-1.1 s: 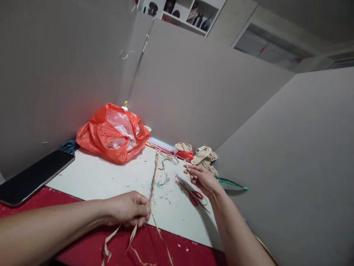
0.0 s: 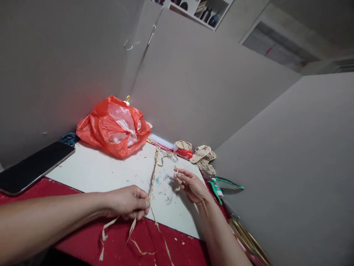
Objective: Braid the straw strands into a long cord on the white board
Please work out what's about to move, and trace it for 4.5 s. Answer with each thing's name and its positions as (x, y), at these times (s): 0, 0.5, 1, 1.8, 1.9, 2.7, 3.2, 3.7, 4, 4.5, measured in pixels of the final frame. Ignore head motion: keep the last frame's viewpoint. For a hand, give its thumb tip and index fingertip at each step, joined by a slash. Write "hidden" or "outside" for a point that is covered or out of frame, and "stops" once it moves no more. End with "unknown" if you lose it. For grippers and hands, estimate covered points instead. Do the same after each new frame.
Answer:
loose straw strand: (181, 177) (193, 204) (167, 248) (134, 243) (135, 241) (146, 214) (157, 234) (149, 234) (144, 233) (152, 230)
left hand: (155, 207)/(148, 214) (157, 203)/(150, 212) (158, 205)/(153, 213) (152, 204)/(146, 216) (151, 204)/(146, 215) (153, 199)/(145, 212) (154, 201)/(147, 216) stops
right hand: (176, 174)/(176, 172) (175, 183)/(172, 183) (156, 213)/(154, 218) (149, 206)/(151, 219) (149, 206)/(151, 219) (150, 203)/(151, 201) (149, 207)/(145, 221) unknown

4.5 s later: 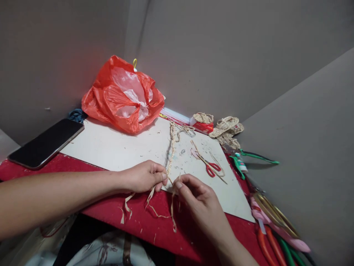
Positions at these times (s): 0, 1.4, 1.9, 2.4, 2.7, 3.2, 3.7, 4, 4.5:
loose straw strand: hidden hidden hidden (179, 131) (179, 131) (181, 162) (218, 187) (202, 198) (198, 196)
right hand: (176, 181)/(175, 188) (166, 124)/(163, 128) (148, 108)/(147, 108) (183, 124)/(171, 123) (199, 146)/(186, 142) (179, 150)/(182, 155) (193, 168)/(192, 171) (173, 179)/(172, 185) (170, 178)/(172, 185)

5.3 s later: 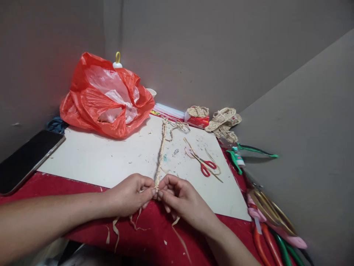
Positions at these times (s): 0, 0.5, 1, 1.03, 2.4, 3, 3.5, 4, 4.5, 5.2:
braided straw cord: (161, 155) (161, 157) (163, 157) (163, 157) (164, 155) (162, 156) (164, 155) (162, 164) (164, 165) (163, 160)
loose straw strand: (176, 228) (195, 224) (193, 234) (193, 234) hidden hidden hidden hidden hidden hidden
left hand: (159, 191)/(152, 202) (158, 192)/(151, 204) (160, 193)/(150, 204) (160, 193)/(149, 204) (158, 191)/(158, 202) (152, 194)/(150, 204) (155, 205)/(160, 180) (148, 215)/(164, 180) outside/(182, 246) (163, 200)/(163, 205)
right hand: (157, 190)/(159, 192) (158, 194)/(160, 193) (160, 193)/(160, 201) (160, 193)/(159, 201) (158, 192)/(163, 208) (156, 192)/(164, 205) (155, 195)/(167, 208) (153, 199)/(162, 214) (158, 196)/(160, 207) (159, 194)/(163, 208)

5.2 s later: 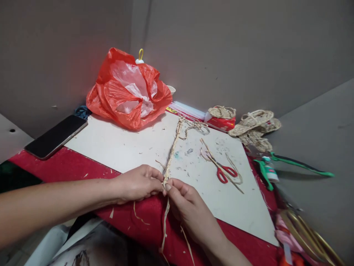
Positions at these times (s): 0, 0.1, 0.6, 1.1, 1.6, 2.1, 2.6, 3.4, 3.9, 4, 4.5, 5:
braided straw cord: (173, 151) (173, 151) (172, 150) (171, 150) (169, 150) (167, 152) (167, 150) (165, 148) (168, 148) (168, 148) (168, 150) (166, 153)
left hand: (167, 188)/(167, 193) (166, 184)/(165, 190) (166, 185)/(159, 193) (165, 185)/(159, 194) (164, 187)/(157, 194) (161, 188)/(153, 196) (162, 188)/(154, 195) (168, 182)/(158, 192) (161, 184)/(155, 195) (160, 185)/(154, 194) (154, 189)/(153, 199) (158, 208)/(162, 174)
right hand: (164, 183)/(166, 197) (165, 184)/(167, 197) (164, 186)/(164, 200) (166, 189)/(166, 200) (162, 188)/(164, 202) (161, 190)/(162, 205) (161, 195)/(160, 202) (160, 189)/(165, 178) (160, 189)/(158, 196) (160, 187)/(162, 200) (156, 182)/(160, 201) (155, 187)/(162, 203)

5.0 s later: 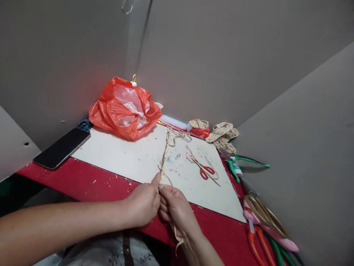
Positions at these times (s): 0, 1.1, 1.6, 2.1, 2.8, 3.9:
left hand: (161, 201)/(161, 175) (164, 184)/(163, 196) (167, 184)/(162, 194) (166, 188)/(162, 195) (171, 188)/(165, 195) (160, 187)/(162, 196)
right hand: (159, 183)/(164, 197) (165, 186)/(165, 196) (164, 187)/(163, 199) (167, 188)/(169, 201) (154, 213)/(153, 220) (163, 181)/(169, 198)

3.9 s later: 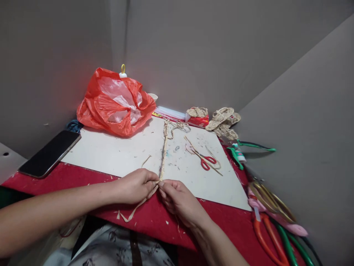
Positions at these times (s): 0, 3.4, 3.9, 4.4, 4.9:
braided straw cord: (163, 152) hidden hidden (169, 151) (170, 155)
loose straw strand: hidden hidden (141, 102) (133, 155) (137, 200)

